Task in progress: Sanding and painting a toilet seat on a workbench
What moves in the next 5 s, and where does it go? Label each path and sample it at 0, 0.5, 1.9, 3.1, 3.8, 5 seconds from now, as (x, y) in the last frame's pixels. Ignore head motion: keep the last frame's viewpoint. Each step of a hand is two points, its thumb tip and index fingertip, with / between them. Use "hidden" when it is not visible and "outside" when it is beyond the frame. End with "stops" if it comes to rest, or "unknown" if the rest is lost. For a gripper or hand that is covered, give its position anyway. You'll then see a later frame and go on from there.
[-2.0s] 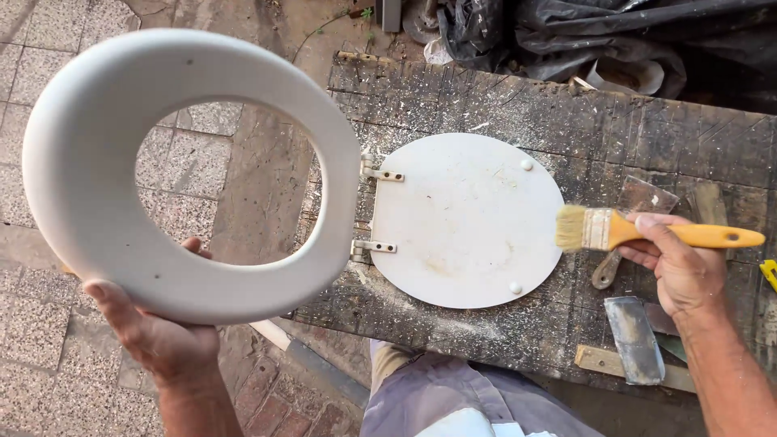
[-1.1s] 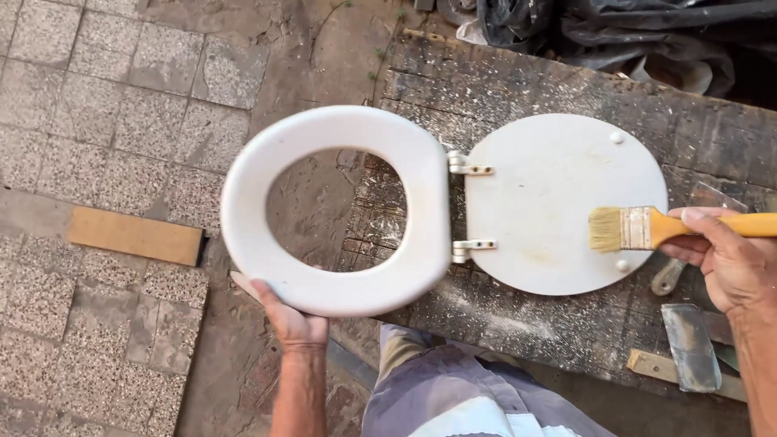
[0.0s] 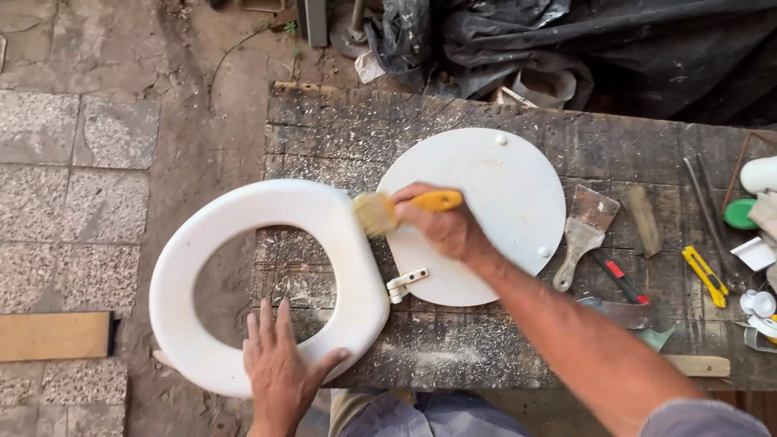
yellow-handled paintbrush: (403, 209) (415, 167) (392, 219) (442, 287) (646, 178) (426, 330)
left hand: (346, 351)/(282, 301) (358, 343)/(289, 285) stops
right hand: (398, 213)/(390, 206) (441, 172)/(420, 164) (386, 231)/(376, 222) (444, 285)/(441, 295) (618, 162)/(649, 204) (431, 332)/(432, 327)

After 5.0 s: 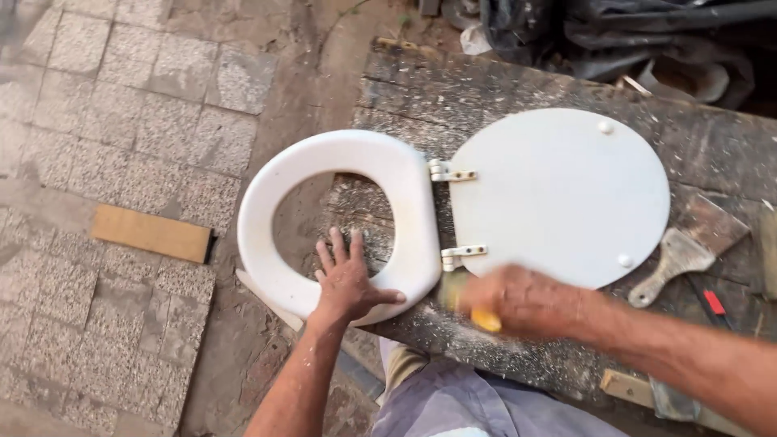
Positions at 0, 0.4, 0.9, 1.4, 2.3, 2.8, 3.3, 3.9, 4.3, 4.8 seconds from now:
yellow-handled paintbrush: (470, 303) (440, 255) (568, 237) (718, 217) (706, 292) outside outside stops
rusty putty scraper: (686, 249) hidden hidden hidden (687, 247) (759, 225) stops
worn gray sanding block: (674, 398) (674, 398) (674, 398) (674, 398) (674, 398) (674, 398) (670, 364) (671, 361) (657, 371) (656, 312)
left hand: (404, 300)/(357, 229) (403, 293)/(360, 231) (401, 300)/(357, 226) (397, 293)/(361, 230) (395, 287)/(348, 230) (395, 286)/(348, 230) (394, 287)/(348, 231) (411, 277)/(356, 230) (401, 270)/(344, 230) (509, 228)/(486, 176)
right hand: (475, 306)/(476, 302) (449, 158)/(445, 149) unknown

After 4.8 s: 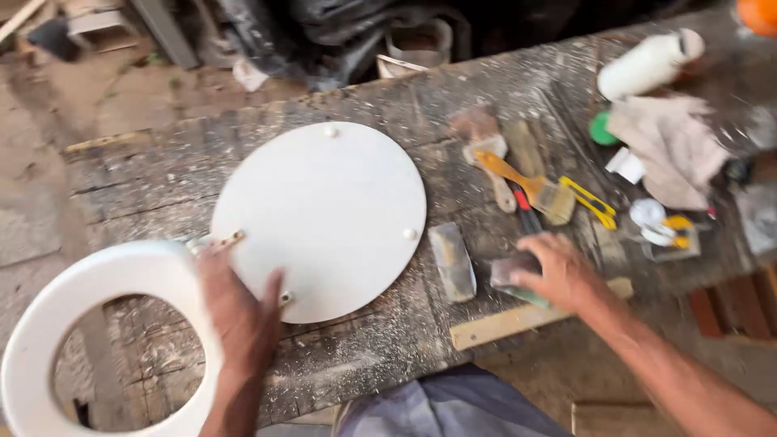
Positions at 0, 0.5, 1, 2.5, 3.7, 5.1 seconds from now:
brown and green folded sandpaper: (517, 276) (520, 237) (458, 219) (430, 197) (394, 153) (384, 144)
left hand: (281, 275)/(220, 246) (327, 226)/(276, 199) (331, 212)/(277, 185) stops
right hand: (514, 275)/(516, 247) (507, 252)/(529, 250) (448, 219)/(458, 187) (417, 185)/(435, 183) (383, 148)/(405, 137) (379, 144)/(398, 132)

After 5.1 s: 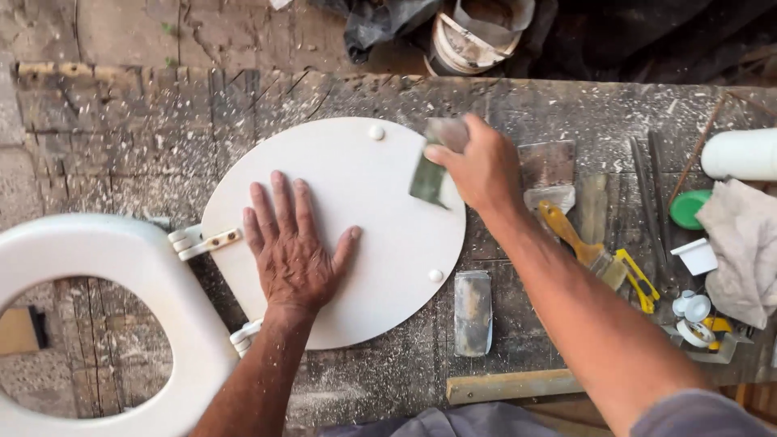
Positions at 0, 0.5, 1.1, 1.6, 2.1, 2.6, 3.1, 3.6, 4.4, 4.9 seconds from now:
brown and green folded sandpaper: (437, 160) (452, 191) (469, 252) (464, 237) (483, 278) (500, 306) (461, 251) (314, 193) (329, 150) (224, 203)
left hand: (358, 231)/(302, 182) (356, 230)/(299, 180) (356, 230)/(299, 179) (357, 230)/(300, 179) (357, 230)/(307, 178) (362, 192)/(296, 135) (338, 299)/(277, 249) (225, 269)/(139, 224) stops
right hand: (432, 162)/(459, 152) (443, 196)/(470, 188) (455, 240)/(484, 235) (451, 225)/(479, 216) (476, 266)/(505, 242) (490, 299)/(505, 284) (451, 253)/(472, 222) (292, 194)/(318, 170) (300, 152)/(322, 127) (219, 205)/(211, 190)

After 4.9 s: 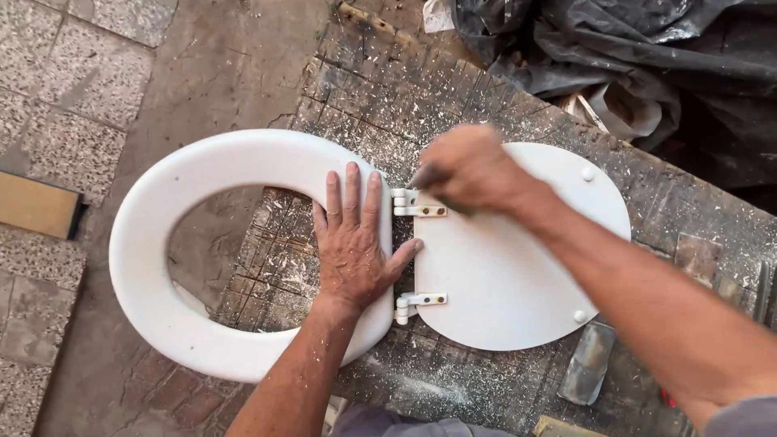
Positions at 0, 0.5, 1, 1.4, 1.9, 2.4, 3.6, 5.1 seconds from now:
brown and green folded sandpaper: (437, 187) (434, 192) (488, 199) (466, 204) (525, 191) (502, 270) (565, 241) (525, 187)
left hand: (422, 242)/(377, 176) (422, 243)/(375, 177) (421, 245)/(378, 177) (421, 244)/(379, 176) (423, 244)/(379, 177) (480, 259)/(450, 236) (428, 265)/(354, 224) (434, 268)/(352, 218)
right hand: (431, 187)/(432, 173) (427, 203)/(434, 188) (474, 203)/(483, 190) (456, 193)/(479, 179) (501, 194)/(550, 157) (485, 277)/(511, 230) (554, 257)/(555, 226) (504, 217)/(514, 172)

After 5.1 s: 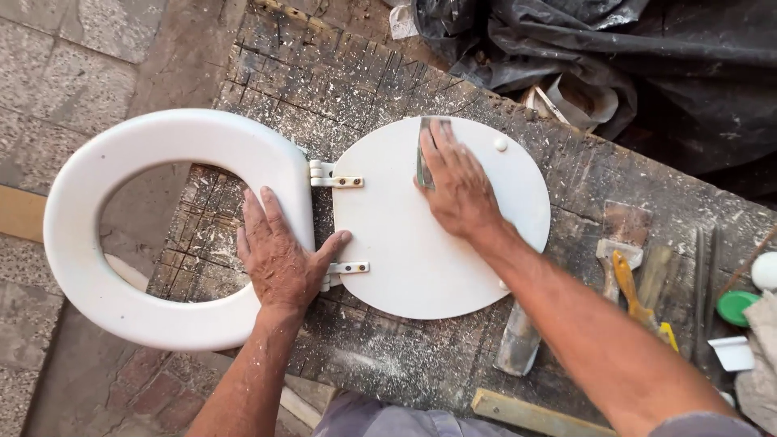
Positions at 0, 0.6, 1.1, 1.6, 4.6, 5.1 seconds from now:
brown and green folded sandpaper: (433, 152) (412, 183) (402, 164) (387, 160) hidden hidden
right hand: (417, 183)/(421, 138) (399, 207)/(398, 162) (386, 189)/(387, 142) (378, 189)/(367, 145) unknown

